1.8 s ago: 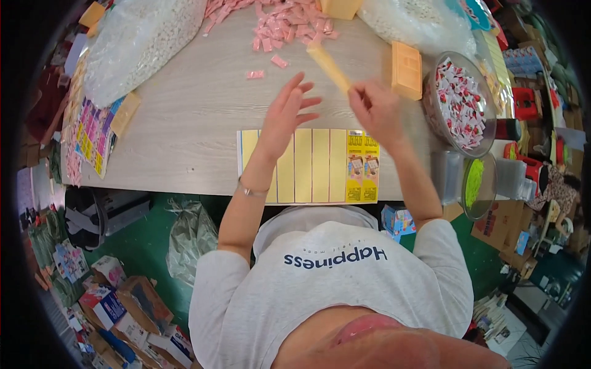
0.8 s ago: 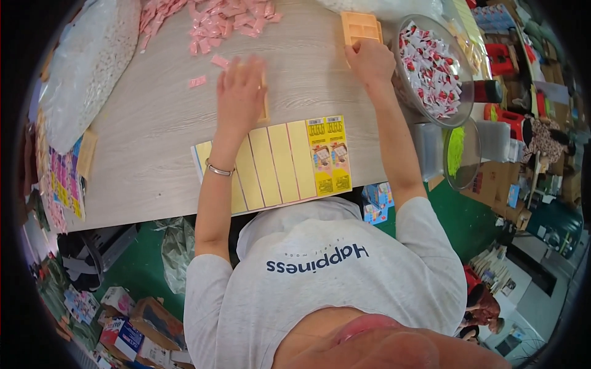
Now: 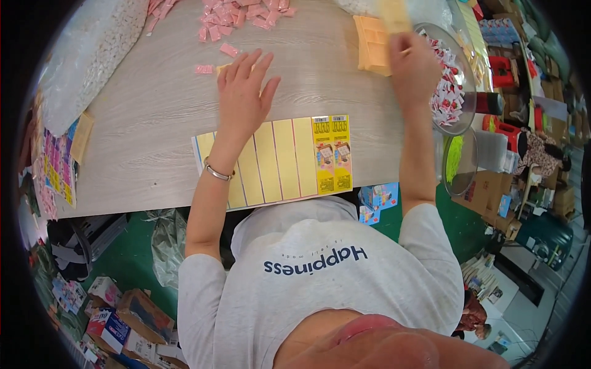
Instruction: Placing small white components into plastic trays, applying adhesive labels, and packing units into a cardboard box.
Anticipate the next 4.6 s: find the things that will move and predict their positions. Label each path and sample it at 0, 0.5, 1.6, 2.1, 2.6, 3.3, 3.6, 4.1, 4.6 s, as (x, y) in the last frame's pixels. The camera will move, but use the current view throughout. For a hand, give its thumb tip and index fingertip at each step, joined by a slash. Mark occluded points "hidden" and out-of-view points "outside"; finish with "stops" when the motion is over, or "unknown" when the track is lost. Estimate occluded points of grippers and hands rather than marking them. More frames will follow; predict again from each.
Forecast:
yellow plastic compartment tray: (240, 90) (232, 85) (221, 93) (224, 84) stops
yellow plastic compartment tray: (395, 17) (293, 67) (276, 77) (251, 77) stops
yellow plastic compartment tray: (373, 43) (376, 39) (387, 25) (285, 85) (305, 75) (301, 71) stops
yellow plastic compartment tray: hidden hidden hidden hidden (341, 50) (325, 90) (287, 77) (172, 108) (184, 96)
yellow plastic compartment tray: hidden hidden (351, 43) (351, 43) (348, 48) (334, 90) (351, 74) (334, 68) (340, 68)
left hand: (273, 80)/(266, 54) (270, 77)/(253, 51) (264, 81)/(261, 57) (253, 81)/(247, 58) (308, 63)/(305, 50) (326, 94)/(323, 96) (269, 97)/(273, 93) (157, 113)/(158, 116) (222, 95)/(209, 67)
right hand: (386, 40)/(391, 45) (365, 43)/(374, 49) (376, 45)/(381, 48) (314, 55)/(322, 57) (364, 54)/(369, 58) (344, 97)/(343, 100) (360, 86)/(360, 87) (355, 73)/(361, 75) (348, 72)/(363, 49)

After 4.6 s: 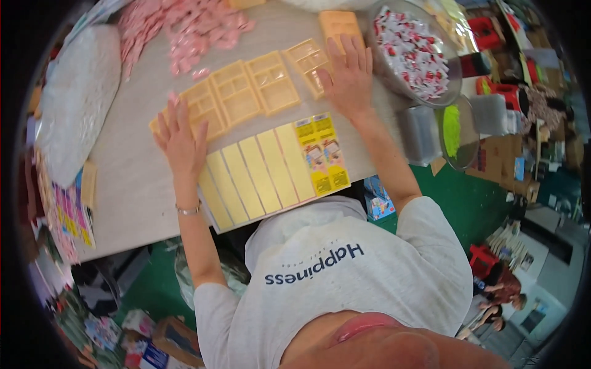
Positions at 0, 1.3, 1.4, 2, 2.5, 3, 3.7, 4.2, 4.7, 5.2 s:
yellow plastic compartment tray: (311, 67) (319, 65) (319, 65) (323, 73) (309, 73) stops
stack of orange-yellow plastic trays: (341, 32) (347, 33) (346, 35) (352, 43) stops
handful of small white pieces: hidden hidden hidden hidden hidden (321, 67) (316, 85) stops
left hand: (205, 121)/(187, 99) (272, 88)/(257, 59) (311, 86)/(300, 57) (326, 99)/(303, 69) (291, 109)/(264, 79) (289, 108)/(268, 80) (301, 125)/(281, 96) (278, 113)/(257, 87) (316, 114)/(306, 86) (335, 117)/(327, 82)
right hand: (319, 70)/(326, 43) (332, 45)/(345, 27) (335, 48)/(346, 30) outside outside (313, 67)/(312, 52) (324, 48)/(305, 56) (286, 65)/(272, 66) outside outside

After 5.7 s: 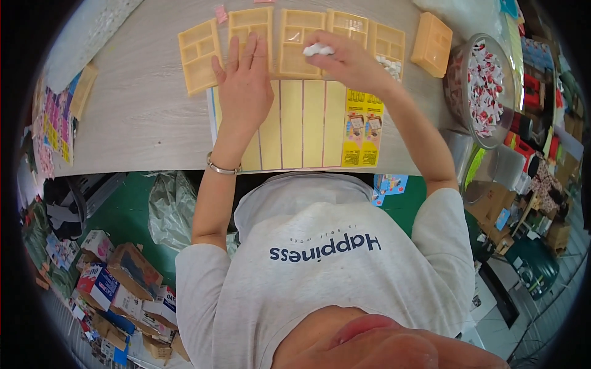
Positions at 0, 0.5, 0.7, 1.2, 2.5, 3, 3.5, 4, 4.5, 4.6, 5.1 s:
handful of small white pieces: (318, 50) (301, 56) stops
handful of small white pieces: hidden hidden hidden hidden hidden hidden hidden hidden outside outside (258, 53)
left hand: (266, 68)/(264, 39) (298, 74)/(293, 44) (319, 85)/(309, 45) (346, 92)/(341, 51) (307, 72)/(279, 28) (287, 75)/(268, 42) (332, 91)/(320, 46) (330, 88)/(299, 41) (235, 73)/(225, 46) (239, 70)/(230, 43) (241, 73)/(229, 45)
right hand: (312, 57)/(305, 45) (322, 48)/(322, 37) (330, 49)/(327, 43) (366, 61)/(361, 50) outside (293, 49)/(299, 40) outside outside outside (327, 1)/outside (252, 58)/(252, 42)

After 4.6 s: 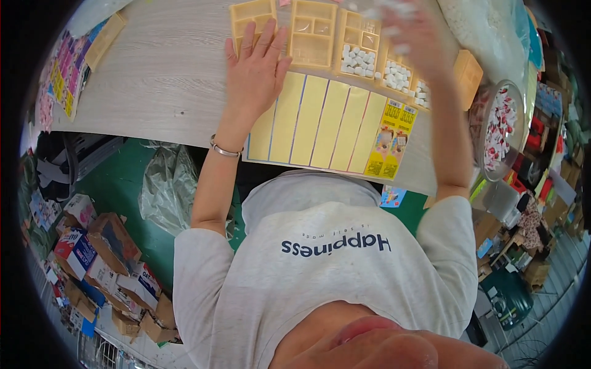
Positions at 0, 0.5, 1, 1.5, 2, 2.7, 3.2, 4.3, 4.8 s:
handful of small white pieces: (392, 17) (308, 47) (313, 49) stops
left hand: (286, 58)/(284, 29) (287, 62)/(283, 31) (304, 63)/(294, 26) (256, 60)/(242, 31) (287, 71)/(274, 32) (320, 85)/(307, 40) (324, 83)/(323, 45) (276, 64)/(276, 32) (273, 70)/(273, 36)
right hand: (394, 19)/(389, 5) (304, 50)/(306, 34) (326, 2)/(309, 17) (318, 4)/(302, 13) (311, 53)/(312, 40) (323, 44)/(323, 40) (334, 77)/(338, 73) (500, 31)/(509, 34) (466, 8)/(472, 12)

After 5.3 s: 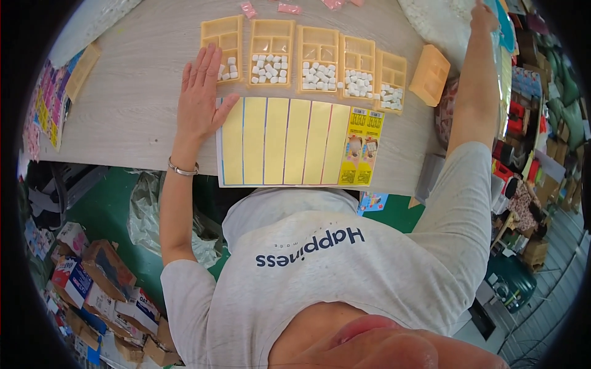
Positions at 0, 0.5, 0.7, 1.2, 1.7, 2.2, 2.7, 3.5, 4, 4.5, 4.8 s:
handful of small white pieces: hidden (244, 60) (206, 73) (220, 55) (314, 44) (331, 62) (346, 80) (339, 83) (355, 85) (378, 100) (398, 96)
left hand: (232, 98)/(211, 57) (179, 103)/(155, 70) (173, 100)/(161, 68) (220, 90)/(211, 65) (243, 102)/(221, 66) (231, 74)/(229, 62) (259, 84)/(255, 78) (318, 103)/(301, 62) (343, 114)/(341, 77) unknown
right hand: outside (239, 52)/(231, 47) (199, 78)/(200, 67) (208, 47)/(209, 43) (309, 21)/(298, 26) (273, 49)/(264, 50) (328, 75)/(326, 72) (335, 80)/(336, 73) (353, 82)/(352, 74) (373, 97)/(374, 89) (386, 92)/(388, 84)

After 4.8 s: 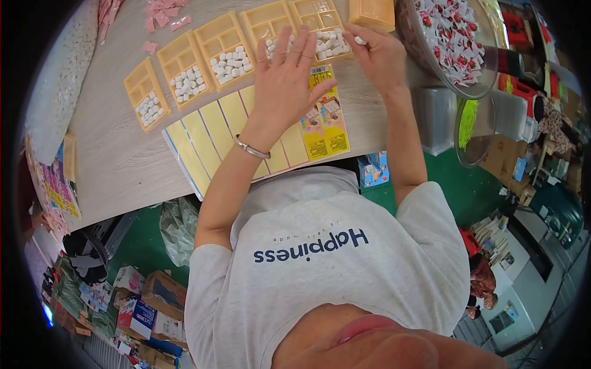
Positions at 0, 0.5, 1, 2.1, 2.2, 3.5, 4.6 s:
handful of small white pieces: (359, 40) (346, 42) (311, 46) (332, 40) (321, 41) (227, 50) hidden
left hand: (332, 83)/(311, 37) (331, 93)/(315, 52) outside outside (265, 368)/outside (181, 115)/(171, 106) (196, 105)/(162, 82)
right hand: (342, 40)/(340, 30) (335, 42)/(334, 33) (308, 45)/(295, 33) (338, 27)/(319, 22) (326, 27)/(306, 24) (214, 50)/(208, 54) unknown

